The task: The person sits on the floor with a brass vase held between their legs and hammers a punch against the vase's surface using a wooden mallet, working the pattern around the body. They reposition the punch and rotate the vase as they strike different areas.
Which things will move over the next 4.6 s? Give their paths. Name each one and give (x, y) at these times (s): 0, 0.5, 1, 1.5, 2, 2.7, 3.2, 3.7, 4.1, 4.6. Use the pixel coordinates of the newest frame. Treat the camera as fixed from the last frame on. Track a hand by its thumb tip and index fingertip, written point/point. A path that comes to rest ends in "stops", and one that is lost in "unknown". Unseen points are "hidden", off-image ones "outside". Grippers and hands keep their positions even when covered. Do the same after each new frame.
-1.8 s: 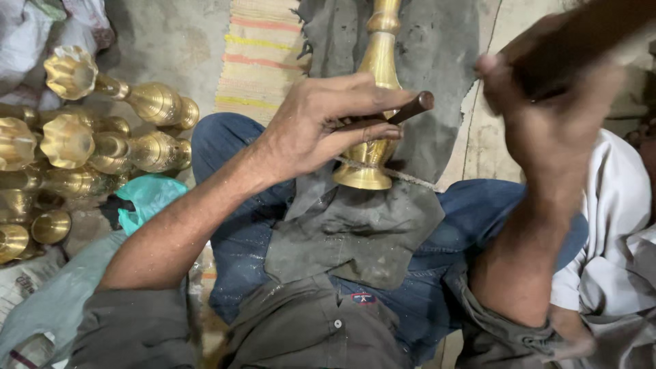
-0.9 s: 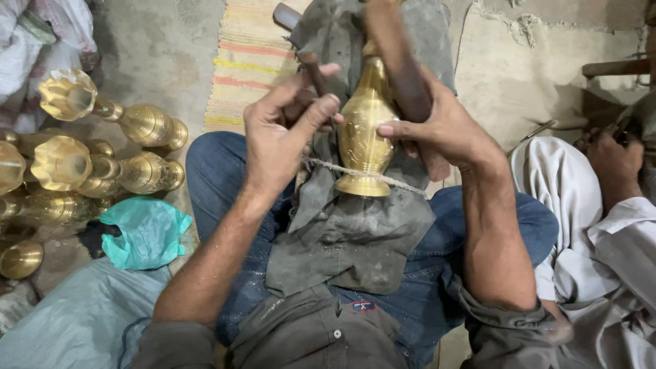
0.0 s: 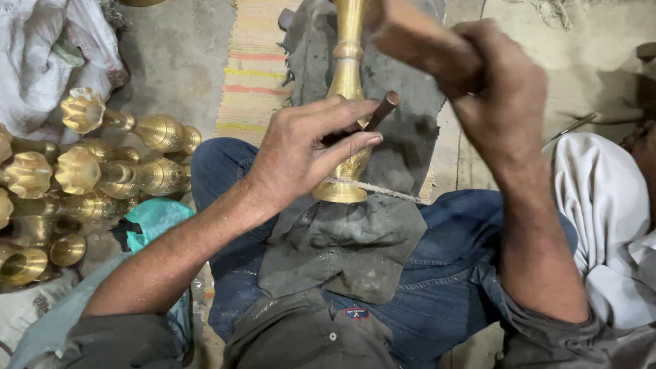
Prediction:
dark metal punch: (373, 122) (371, 129) (372, 130) (376, 131) (375, 135) (378, 139) (370, 141) (384, 142) (382, 142) (357, 118)
wooden bar mallet: (433, 47) (459, 67) (426, 85) (506, 63) (493, 68) (479, 77) (444, 99) (509, 69) (478, 79) (455, 36)
left hand: (373, 145)/(377, 108) (372, 151)/(374, 113) (371, 151)/(364, 130) (375, 151)/(379, 114) (374, 157)/(380, 117) (377, 159)/(384, 128) (378, 160)/(391, 123) (380, 163)/(393, 126) (379, 163)/(390, 127) (362, 144)/(363, 102)
right hand: (440, 67)/(453, 41) (446, 78)/(460, 77) (436, 95)/(451, 73) (455, 74)/(466, 82) (437, 80)/(451, 87) (441, 88)/(454, 83) (455, 81)/(472, 79) (449, 83)/(464, 82) (451, 80)/(465, 81) (480, 60)/(496, 33)

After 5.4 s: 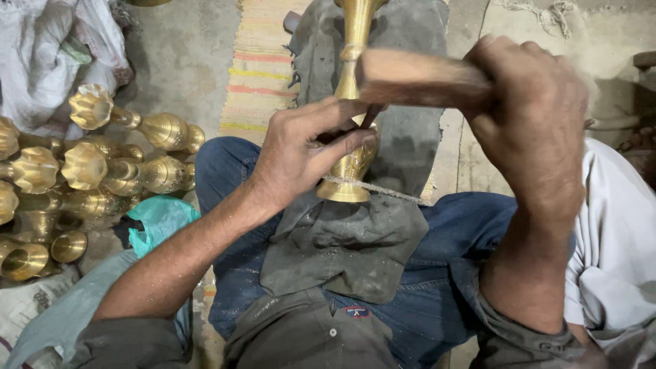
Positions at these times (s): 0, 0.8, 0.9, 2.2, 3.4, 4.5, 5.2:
engraved brass vase: (352, 90) (352, 90) (352, 90) (352, 90) (352, 90) (352, 90) (342, 100)
dark metal punch: (369, 118) (368, 117) (368, 120) (368, 124) (373, 115) (373, 119) (274, 54)
wooden bar mallet: (441, 81) (515, 46) (526, 46) (433, 80) (496, 50) (476, 56) (386, 97)
left hand: (367, 140)/(371, 102) (366, 140)/(369, 103) (365, 141)/(369, 101) (364, 147)/(368, 113) (373, 137)/(374, 97) (373, 141)/(373, 107) (287, 60)/(273, 27)
right hand: (461, 84)/(476, 65) (455, 71)/(471, 68) (451, 68)/(465, 72) (461, 88)/(472, 73) (460, 75)/(470, 79) (441, 90)/(465, 81) (376, 152)/(377, 83)

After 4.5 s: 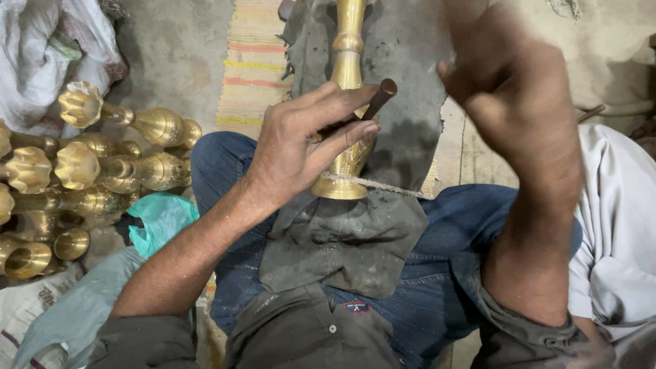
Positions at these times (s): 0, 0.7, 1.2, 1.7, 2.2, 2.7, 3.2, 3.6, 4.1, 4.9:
dark metal punch: (371, 111) (266, 43) (293, 32) (358, 53) (370, 54) (370, 52) (370, 53) (369, 51) (366, 51) (343, 46)
wooden bar mallet: (480, 41) (385, 88) (384, 79) outside (424, 2) (422, 15) (432, 9) (418, 17) outside (416, 1)
left hand: (372, 134)/(371, 97) (280, 49)/(265, 15) (308, 39)/(302, 14) (367, 72)/(367, 51) (374, 74)/(371, 54) (374, 74)/(378, 51) (372, 74)/(375, 51) (371, 69)/(378, 46) (369, 70)/(378, 47) (349, 66)/(357, 38)
right hand: (443, 78)/(469, 68) (375, 145)/(375, 72) (362, 145)/(379, 61) (420, 17)/outside (427, 39)/(441, 5) (439, 44)/(441, 12) (430, 43)/(452, 20) (445, 46)/(440, 17) (435, 48)/(435, 16) (430, 18)/outside

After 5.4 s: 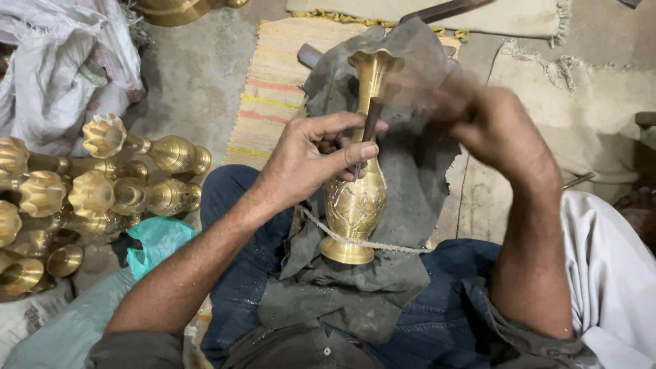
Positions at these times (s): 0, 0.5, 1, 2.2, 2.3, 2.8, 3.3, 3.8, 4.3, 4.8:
engraved brass vase: (361, 168) (361, 168) (361, 168) (370, 148) (370, 151) (380, 171) stops
dark metal punch: (368, 134) (367, 135) (365, 134) (305, 103) (312, 103) (372, 179) (362, 172) (367, 182) (368, 193) (366, 179)
wooden bar mallet: (436, 97) (425, 100) (449, 76) (402, 130) (397, 130) (425, 100) (440, 136) (446, 149) (456, 169) (470, 146)
left hand: (371, 154)/(380, 128) (368, 154)/(381, 129) (365, 156)/(378, 129) (320, 109)/(314, 83) (328, 111)/(323, 85) (379, 197)/(371, 170) (376, 190)/(365, 168) (377, 193)/(363, 188) (382, 196)/(366, 187) (380, 195)/(370, 169)
right hand: (444, 127)/(449, 103) (447, 129)/(444, 99) (431, 121)/(444, 95) (374, 181)/(382, 118) (381, 182)/(389, 116) (408, 146)/(440, 102) (466, 140)/(472, 122) (474, 159)/(484, 135) (509, 167)/(521, 150) (498, 168)/(523, 149)

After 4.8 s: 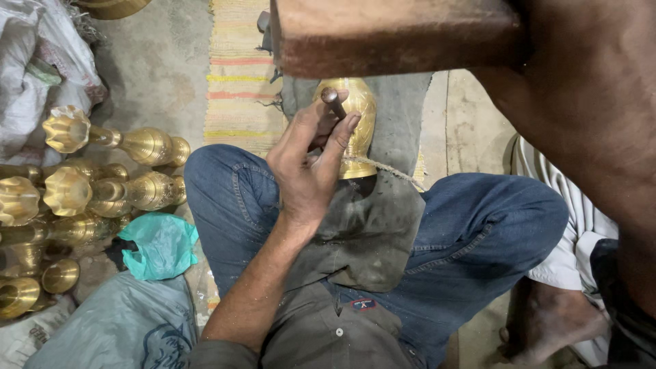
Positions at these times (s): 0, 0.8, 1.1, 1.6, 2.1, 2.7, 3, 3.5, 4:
wooden bar mallet: (430, 34) (428, 35) (423, 40) (417, 49) (415, 44) (410, 68) (427, 39) (413, 59) (452, 29)
left hand: (353, 120)/(338, 93) (355, 121)/(339, 109) (353, 123)/(340, 96) (355, 123)/(336, 100) (353, 124)/(339, 100) (354, 124)/(339, 109) (355, 126)/(340, 109) (356, 129)/(338, 117) (354, 130)/(340, 102)
right hand: (462, 52)/(482, 19) (461, 66)/(472, 27) (446, 69)/(467, 16) (463, 70)/(472, 41) (450, 77)/(461, 25) (447, 75)/(459, 41) (463, 67)/(468, 37) (461, 71)/(472, 55) (457, 67)/(460, 42)

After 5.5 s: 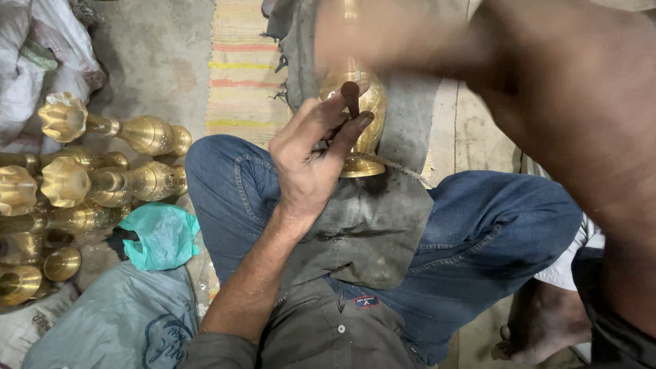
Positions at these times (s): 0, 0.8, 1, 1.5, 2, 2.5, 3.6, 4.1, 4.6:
dark metal punch: (353, 105) (355, 104) (355, 107) (359, 104) (361, 107) (359, 113) stops
wooden bar mallet: (425, 45) (442, 51) (440, 62) (458, 29) (434, 64) (443, 69) (453, 74) (449, 66) (439, 42)
left hand: (363, 122)/(352, 104) (365, 124)/(357, 96) (365, 126)/(357, 96) (367, 127)/(361, 92) (369, 126)/(363, 93) (367, 128)/(366, 102) (363, 131)/(366, 99) (365, 131)/(369, 92) (362, 135)/(364, 104)
right hand: (480, 56)/(498, 41) (467, 62)/(485, 28) (465, 73)/(490, 42) (475, 74)/(493, 36) (474, 69)/(492, 45) (477, 74)/(499, 48) (494, 76)/(507, 61) (470, 70)/(489, 43) (466, 76)/(483, 56)

